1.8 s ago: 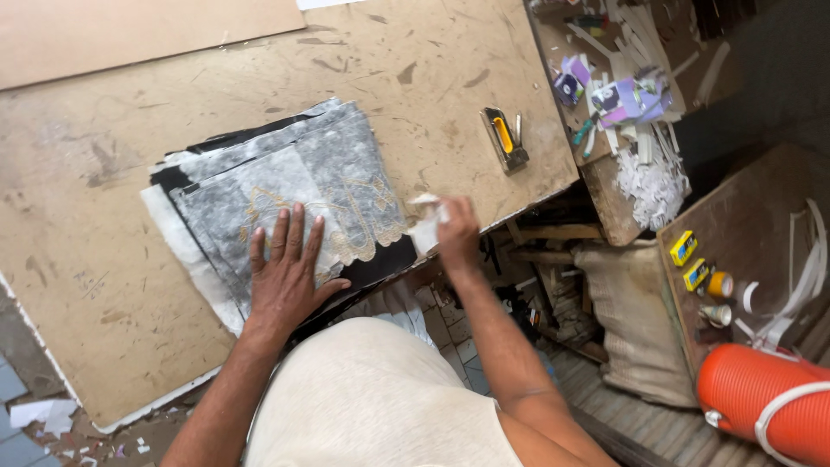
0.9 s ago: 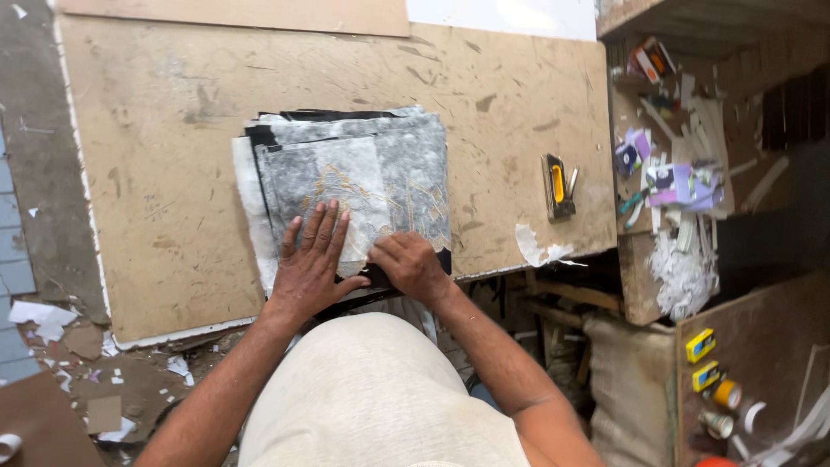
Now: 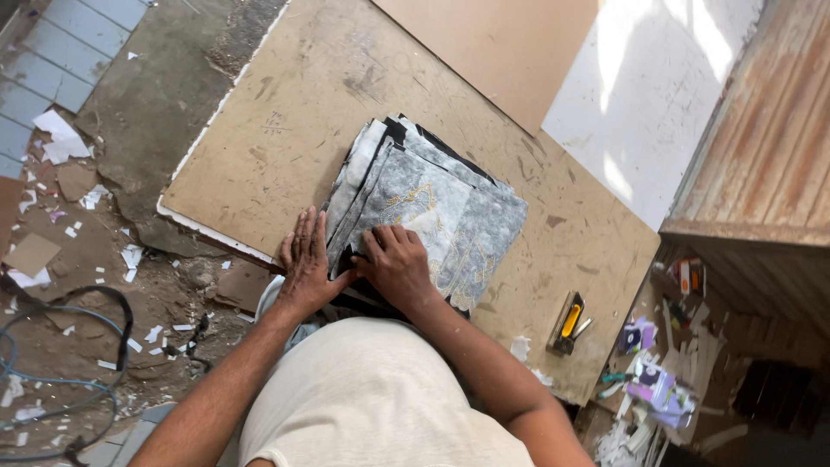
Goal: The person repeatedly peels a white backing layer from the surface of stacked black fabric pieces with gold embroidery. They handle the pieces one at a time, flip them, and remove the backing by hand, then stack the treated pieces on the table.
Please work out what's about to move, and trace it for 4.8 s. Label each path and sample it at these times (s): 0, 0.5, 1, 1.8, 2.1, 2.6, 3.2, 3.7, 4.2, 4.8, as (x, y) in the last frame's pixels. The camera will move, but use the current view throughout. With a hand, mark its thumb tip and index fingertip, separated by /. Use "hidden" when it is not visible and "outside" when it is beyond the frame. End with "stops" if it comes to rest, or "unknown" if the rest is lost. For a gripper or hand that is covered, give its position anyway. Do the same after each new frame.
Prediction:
crumpled white backing scrap: (370, 246) (374, 216) (386, 180) (541, 162) hidden hidden hidden hidden hidden hidden
broad white backing scrap: hidden hidden hidden hidden (430, 179) (491, 192) (459, 89) stops
left hand: (361, 275)/(321, 214) (365, 275)/(319, 212) (364, 271)/(322, 211) (368, 269)/(325, 199) (426, 232)/(418, 172) (422, 227)/(405, 167) stops
right hand: (356, 259)/(366, 235) (371, 226)/(385, 207) (379, 191)/(401, 172) (529, 162)/(532, 170) (431, 197)/(431, 168) (485, 200)/(487, 195) (437, 174)/(438, 190) (494, 197)/(499, 210) (439, 172)/(440, 188) (440, 177)/(446, 183)

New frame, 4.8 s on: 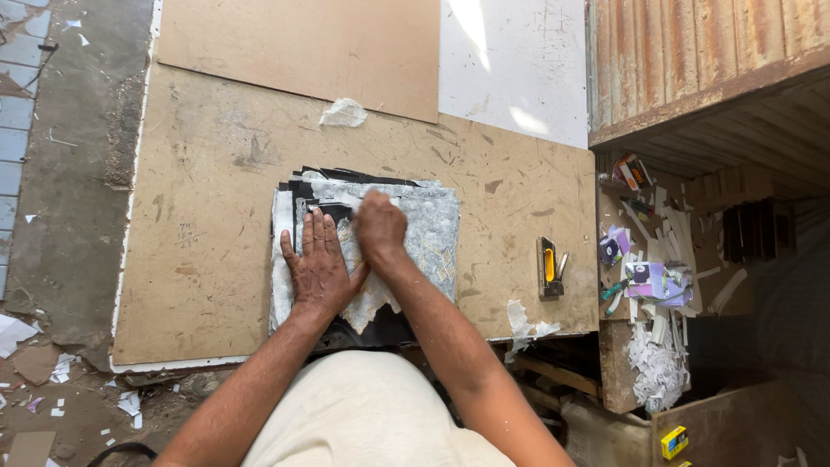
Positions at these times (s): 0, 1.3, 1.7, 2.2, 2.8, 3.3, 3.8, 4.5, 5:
long white backing scrap: (355, 201) (422, 214) (519, 224) (516, 262) stops
torn white backing scrap: hidden hidden hidden hidden (398, 236) (472, 208) (475, 236) (492, 260) (492, 260)
left hand: (368, 261)/(325, 219) (371, 261)/(327, 217) (369, 262)/(336, 216) (390, 266)/(354, 216) (395, 272)/(361, 216) (398, 270)/(361, 214) (400, 270)/(362, 214) (401, 270)/(354, 214) (400, 271)/(351, 215)
right hand: (365, 206)/(373, 208) (409, 221)/(433, 207) (520, 230)/(527, 228) (382, 251)/(391, 226) (389, 245)/(403, 241) (464, 203)/(472, 204) (475, 226)/(486, 228) (448, 210)/(459, 202) (423, 167)/(425, 175)

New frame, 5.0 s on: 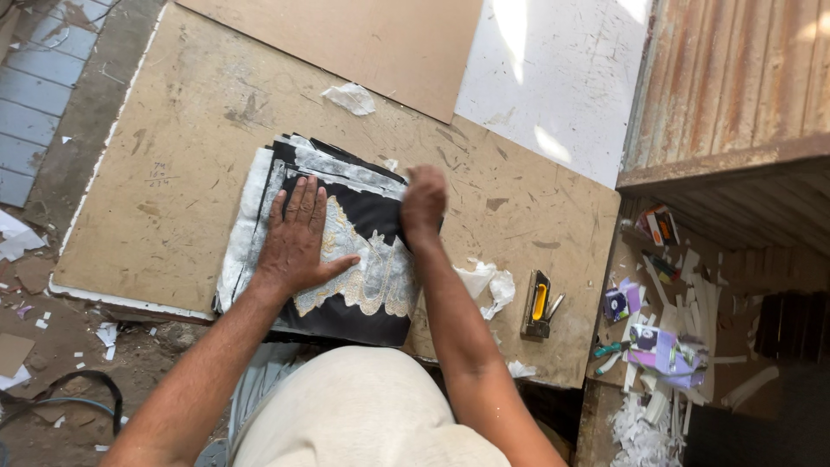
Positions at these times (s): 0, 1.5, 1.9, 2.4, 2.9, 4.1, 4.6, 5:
left hand: (355, 261)/(317, 190) (341, 240)/(283, 184) (303, 219)/(277, 188) (303, 221)/(291, 210) (308, 206)/(292, 181) (287, 187)/(285, 183) (294, 191)/(300, 184) (290, 193)/(296, 186)
right hand: (409, 159)/(411, 168) (305, 183)/(319, 171) (317, 177)/(324, 176) (320, 178)/(319, 173) (326, 178)/(324, 171) (358, 189)/(367, 182) (300, 185)/(306, 177) (365, 185)/(362, 191)

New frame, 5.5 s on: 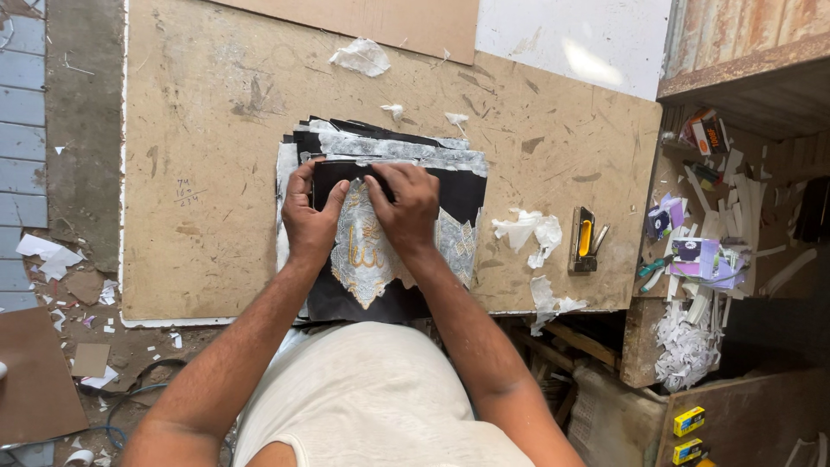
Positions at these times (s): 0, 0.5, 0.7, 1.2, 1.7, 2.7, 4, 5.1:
thin white backing strip: hidden hidden hidden hidden hidden (409, 152) (443, 141) (433, 99)
left hand: (345, 186)/(322, 165) (351, 192)/(340, 176) (350, 193)/(341, 176) (372, 204)/(360, 181) (373, 202)/(360, 178) (375, 201)/(353, 177) stops
right hand: (369, 179)/(377, 169) (360, 155)/(366, 159) (434, 125)/(434, 129) (381, 167)/(385, 164) (396, 147)/(403, 131) (417, 119)/(414, 131) (431, 140)/(452, 128) (464, 163)/(471, 175)

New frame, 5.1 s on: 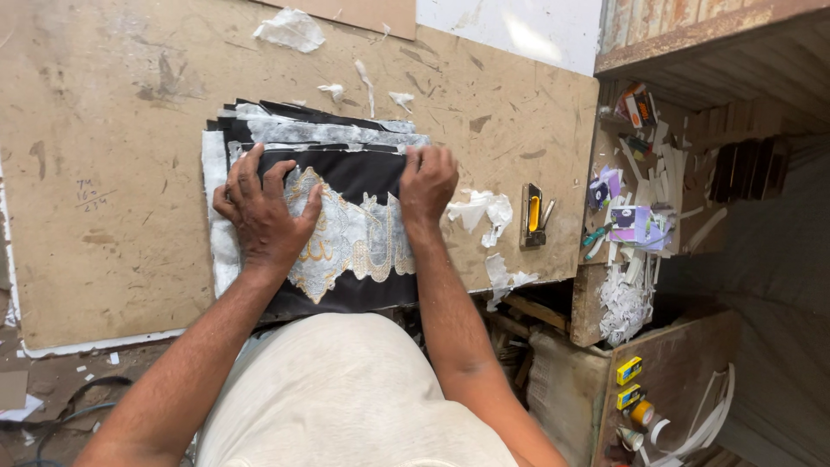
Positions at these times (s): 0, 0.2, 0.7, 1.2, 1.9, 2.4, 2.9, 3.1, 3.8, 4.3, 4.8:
jagged white backing scrap: (502, 278) (502, 278) (502, 278) (502, 278) (502, 278) (502, 278) (502, 278) (502, 278) (502, 278) (502, 278) (520, 378)
right hand: (408, 144)/(417, 157) (479, 136)/(479, 153) (407, 147)/(411, 153) (414, 158)/(427, 156) (419, 162)/(425, 158) (460, 154)/(461, 149) (446, 147)/(448, 151) (481, 146)/(480, 151) (440, 149)/(430, 162) (447, 184)/(470, 169) (503, 320)/(494, 341)

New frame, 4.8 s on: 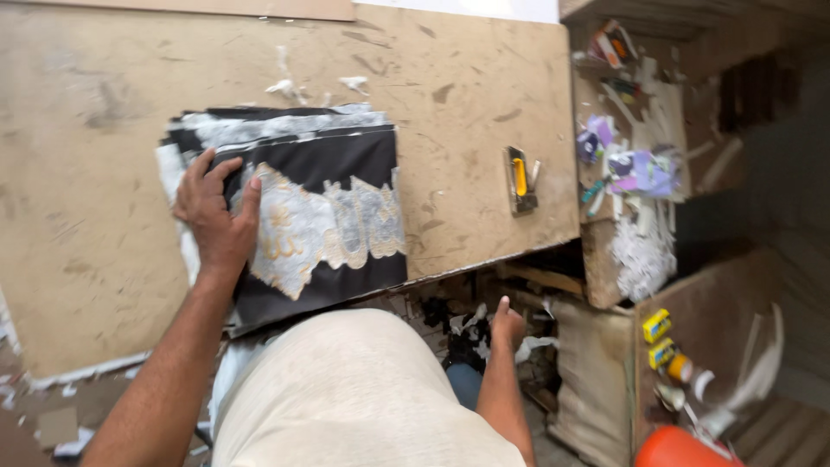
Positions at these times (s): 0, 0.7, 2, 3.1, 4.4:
black fabric piece with gold embroidery: (315, 223) (311, 225) (437, 209) stops
left hand: (258, 184)/(237, 164) (226, 309)/(215, 292) (233, 305)/(224, 291) (277, 310)/(257, 304) (289, 311)/(264, 311)
right hand: (505, 289)/(500, 312) (288, 302)/(285, 295) (330, 318)/(334, 281) (281, 303)/(291, 298) (291, 285)/(293, 284)

